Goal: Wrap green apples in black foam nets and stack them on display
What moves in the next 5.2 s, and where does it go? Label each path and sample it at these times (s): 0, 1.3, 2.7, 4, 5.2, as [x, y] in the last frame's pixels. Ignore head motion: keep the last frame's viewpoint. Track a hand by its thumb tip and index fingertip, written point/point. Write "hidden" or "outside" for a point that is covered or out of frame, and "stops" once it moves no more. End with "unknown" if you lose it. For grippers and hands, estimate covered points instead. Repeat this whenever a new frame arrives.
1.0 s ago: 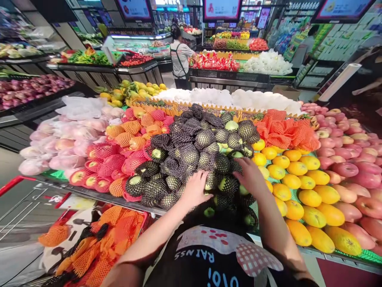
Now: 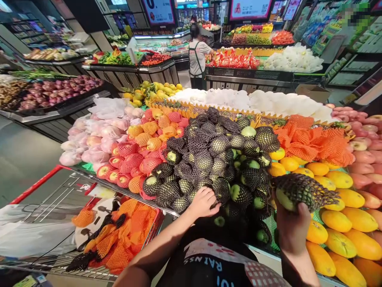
green apple in black foam net: [298, 192] hidden [277, 187] stops
green apple in black foam net: [220, 191] [213, 186] [227, 201] [237, 204] [230, 216]
left hand: [218, 203]/[214, 206] [211, 198]/[208, 175] [225, 219]/[225, 188] [231, 221]/[227, 197] [220, 232]/[216, 207]

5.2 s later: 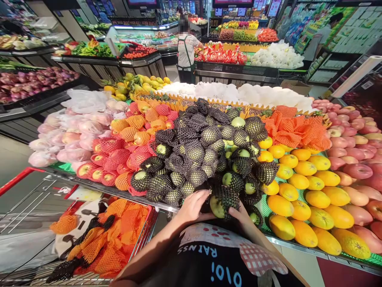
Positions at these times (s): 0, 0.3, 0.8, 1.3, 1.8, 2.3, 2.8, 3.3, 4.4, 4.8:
green apple in black foam net: [266, 172] [266, 172] [266, 172] [266, 172] [266, 172] [262, 177] [261, 169] [265, 168] [230, 148] [228, 151]
green apple in black foam net: [223, 203] [219, 206] [214, 206] stops
green apple in black foam net: [197, 177] [197, 177] [197, 171] [213, 180] stops
green apple: [228, 146] [228, 146] [228, 146] [228, 146] [228, 146] [228, 146] [228, 146] [229, 147] [193, 163] [191, 165]
left hand: [214, 216]/[209, 192] [218, 219]/[222, 190] [204, 180]/[190, 159] [216, 190]/[219, 168] [208, 195]/[209, 175] [195, 195]/[194, 180] [228, 155]/[230, 153] [233, 161]/[234, 154] [204, 168]/[187, 153] [202, 170]/[185, 155]
right hand: [229, 209]/[224, 191] [229, 203]/[222, 193] [258, 186]/[260, 178] [273, 183]/[273, 182] [271, 189]/[277, 183] [260, 186]/[263, 170] [257, 179]/[266, 161] [259, 172]/[266, 166] [230, 155]/[228, 141] [230, 160]/[227, 146]

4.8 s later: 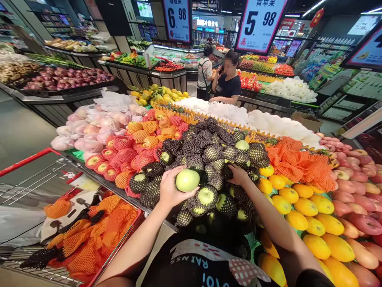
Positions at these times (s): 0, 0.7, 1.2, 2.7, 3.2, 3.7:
green apple: [187, 180] [217, 184] [220, 186] [225, 182] [228, 191] [232, 202]
black foam net: hidden [189, 145] [185, 146] [225, 179] [227, 186] [230, 196]
left hand: [197, 187]/[184, 170] [223, 193]/[216, 177] [190, 149]/[181, 145] [220, 173]/[219, 180] unknown
right hand: [228, 181]/[227, 166] [236, 201]/[235, 192] [237, 231]/[235, 225] [235, 177]/[234, 178] unknown

